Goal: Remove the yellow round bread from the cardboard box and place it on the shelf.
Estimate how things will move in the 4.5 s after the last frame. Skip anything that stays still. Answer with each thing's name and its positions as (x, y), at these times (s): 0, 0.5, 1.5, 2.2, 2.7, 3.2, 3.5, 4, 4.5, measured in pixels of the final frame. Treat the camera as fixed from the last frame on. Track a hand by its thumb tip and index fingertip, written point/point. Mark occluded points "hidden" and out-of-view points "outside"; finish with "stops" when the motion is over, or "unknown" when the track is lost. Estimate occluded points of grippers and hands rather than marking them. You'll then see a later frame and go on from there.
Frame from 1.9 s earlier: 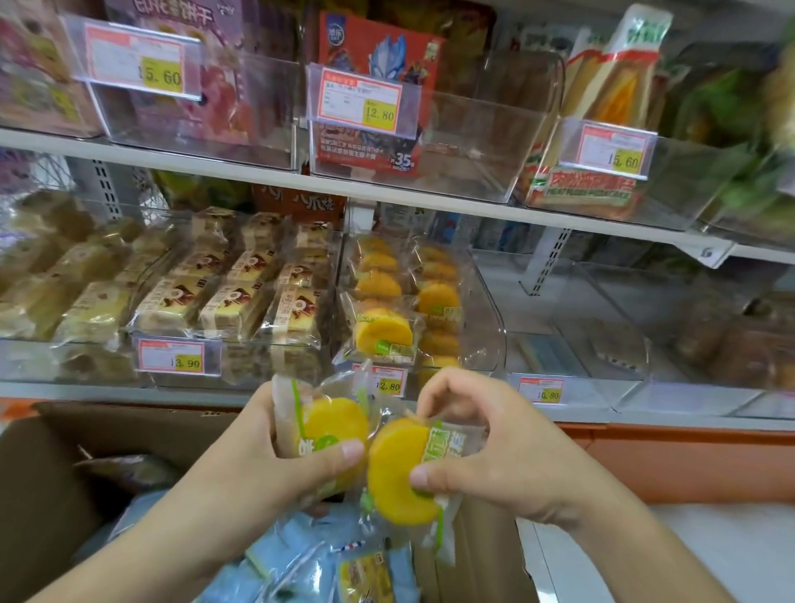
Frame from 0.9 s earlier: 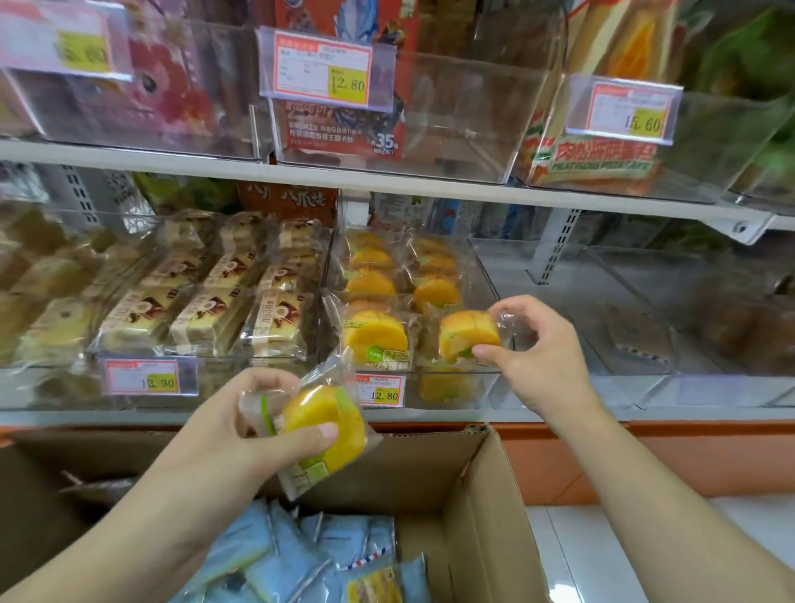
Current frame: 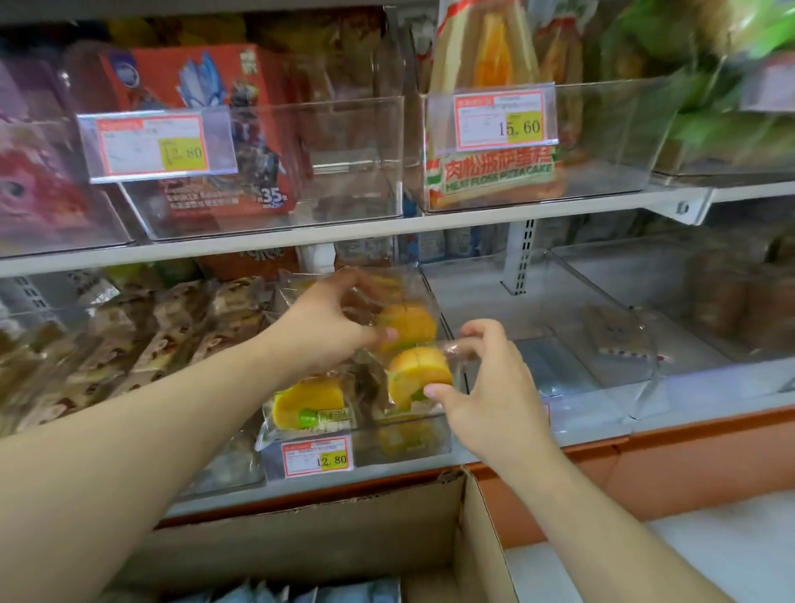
yellow round bread in clear wrapper: (391, 321) (400, 339) (392, 350) stops
left hand: (398, 333)/(385, 305) (408, 354)/(406, 309) (387, 377)/(386, 312) outside outside outside outside outside outside
right hand: (422, 385)/(460, 328) (416, 383)/(432, 319) (413, 379)/(432, 306) (409, 458)/(416, 381) outside outside outside outside outside

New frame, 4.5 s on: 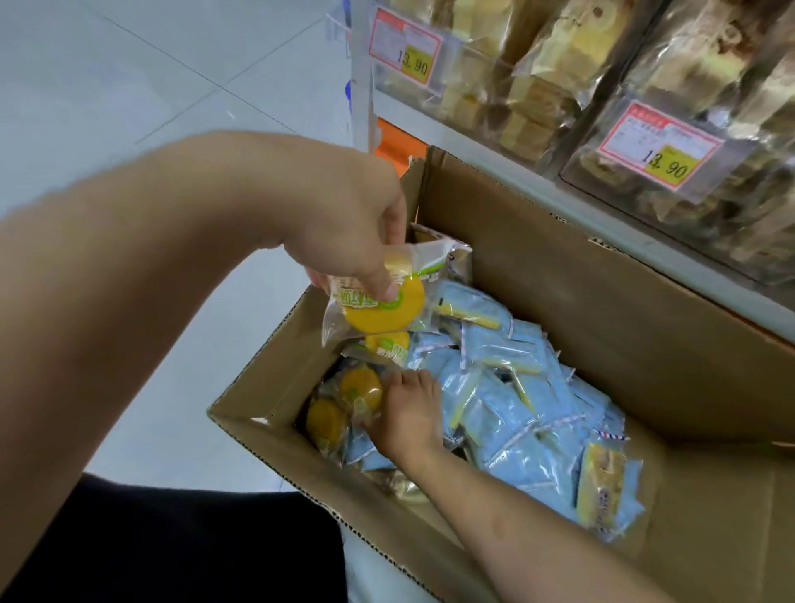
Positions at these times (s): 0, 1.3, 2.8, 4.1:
yellow round bread in clear wrapper: (384, 300) outside outside outside
yellow round bread in clear wrapper: (361, 388) outside outside outside
left hand: (386, 290)/(387, 258) outside outside outside
right hand: (357, 412)/(389, 377) outside unknown

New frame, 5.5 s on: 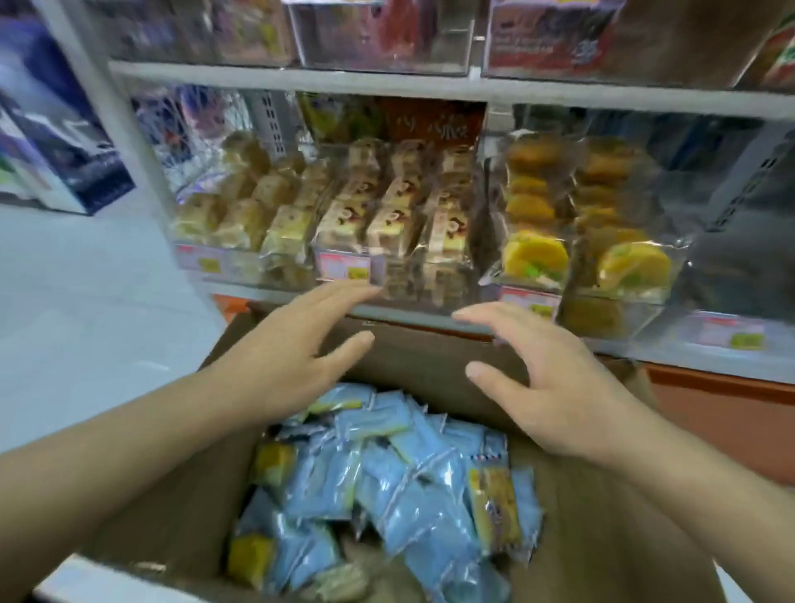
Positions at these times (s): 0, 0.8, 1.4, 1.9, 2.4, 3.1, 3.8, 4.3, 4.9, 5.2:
yellow round bread in clear wrapper: (273, 463) (254, 467) (257, 475) (206, 436) (155, 421) (180, 406) (272, 327) (439, 308) (501, 216) (530, 178)
yellow round bread in clear wrapper: (251, 557) (251, 557) (251, 557) (251, 557) (251, 557) (251, 558) (380, 371) (516, 333) (629, 197) (625, 186)
left hand: (374, 333)/(385, 283) (197, 422)/(196, 359) (200, 422)/(196, 359) (211, 480)/(249, 383) (160, 465)/(174, 395) (177, 448)/(188, 383) (313, 381)/(312, 332) (520, 321)/(479, 307) (551, 248)/(491, 180) (565, 200)/(553, 145)
right hand: (466, 360)/(452, 310) (285, 481)/(282, 454) (293, 476)/(288, 482) (265, 400)/(240, 399) (232, 520)/(229, 495) (256, 552)/(228, 535) (390, 372)/(391, 324) (495, 391)/(535, 268) (630, 222)/(666, 162) (627, 194)/(645, 156)

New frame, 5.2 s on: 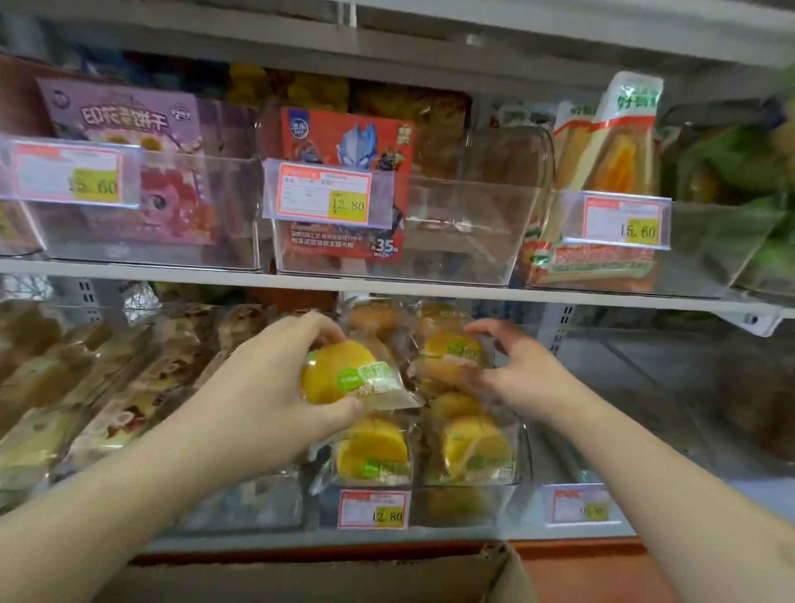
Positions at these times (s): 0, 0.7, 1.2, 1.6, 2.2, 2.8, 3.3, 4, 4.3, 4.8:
yellow round bread in clear wrapper: (340, 373) (379, 349) (366, 360) stops
rectangular cake in clear wrapper: outside outside outside outside outside outside outside outside outside (252, 432)
left hand: (370, 407)/(355, 341) (385, 342)/(399, 310) (355, 400)/(363, 341) outside outside outside outside outside outside (106, 482)/(129, 399)
right hand: (450, 373)/(460, 331) (460, 367)/(451, 316) (443, 442)/(452, 353) outside outside outside outside outside outside (186, 496)/(210, 383)

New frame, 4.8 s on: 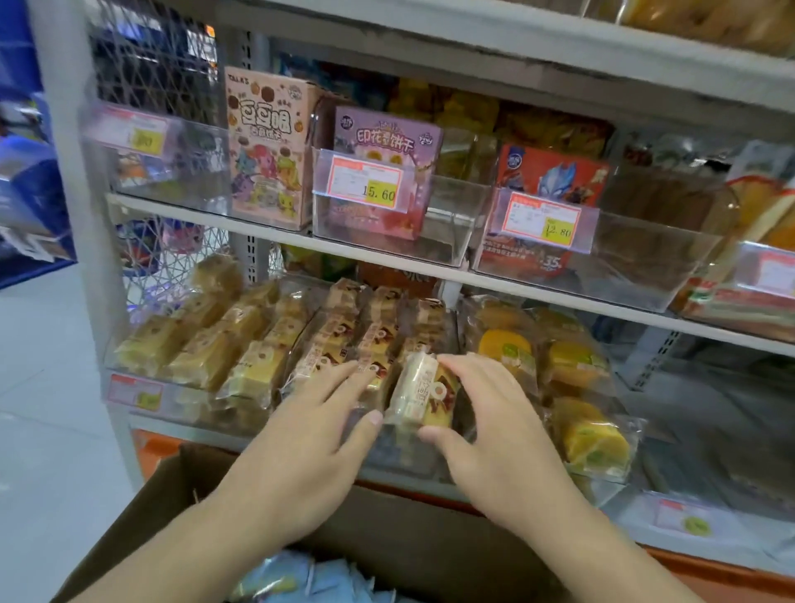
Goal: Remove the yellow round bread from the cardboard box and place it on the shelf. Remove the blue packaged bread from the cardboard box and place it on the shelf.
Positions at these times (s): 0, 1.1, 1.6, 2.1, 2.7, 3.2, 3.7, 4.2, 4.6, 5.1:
rectangular cake in clear wrapper: (425, 392) (421, 333) stops
open cardboard box: (323, 547) (323, 547) outside outside outside outside outside outside stops
left hand: (384, 402)/(378, 349) (368, 439)/(373, 373) outside/(156, 534) outside/(165, 571) outside outside outside outside outside outside
right hand: (417, 425)/(434, 348) (424, 358)/(428, 306) outside outside outside outside outside outside outside outside

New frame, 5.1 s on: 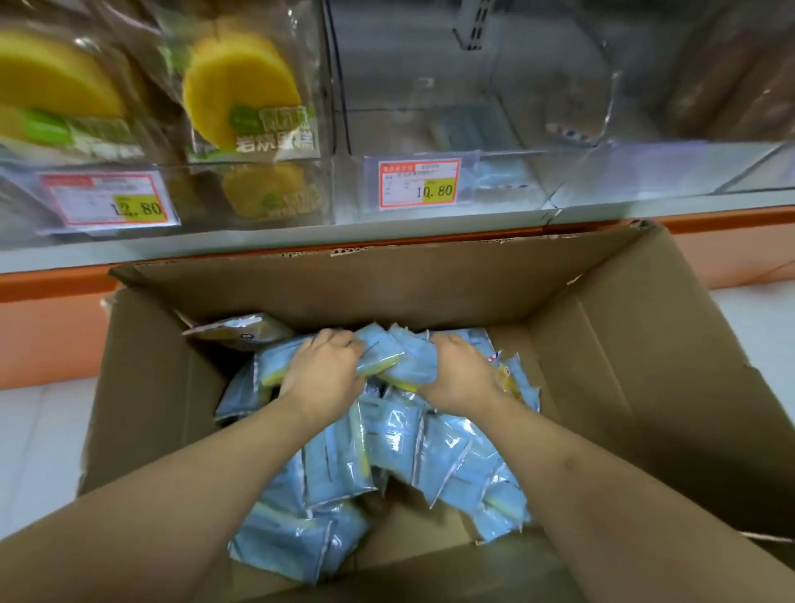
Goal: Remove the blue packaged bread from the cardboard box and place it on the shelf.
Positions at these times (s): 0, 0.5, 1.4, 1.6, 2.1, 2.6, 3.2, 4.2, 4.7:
blue packet of sliced cake: (375, 351) (394, 308) (405, 198) (377, 198) (318, 147) (405, 248) (441, 310) (462, 184) (530, 11)
blue packet of sliced cake: (414, 358) (509, 328) outside outside (737, 229) (578, 393) (499, 501) (528, 248) outside
left hand: (362, 374)/(359, 353) (374, 299)/(380, 317) (370, 263)/(395, 169) (338, 251)/(366, 143) (305, 171)/(321, 78) (446, 229)/(459, 215) (424, 409)/(464, 329) (476, 187)/(414, 75) (390, 4)/outside
right hand: (423, 389)/(433, 345) (521, 336)/(527, 332) (657, 269)/(616, 203) (739, 275)/(647, 180) (701, 310)/(687, 215) (608, 249)/(627, 239) (534, 403)/(519, 190) (504, 311)/(536, 196) (530, 36)/outside

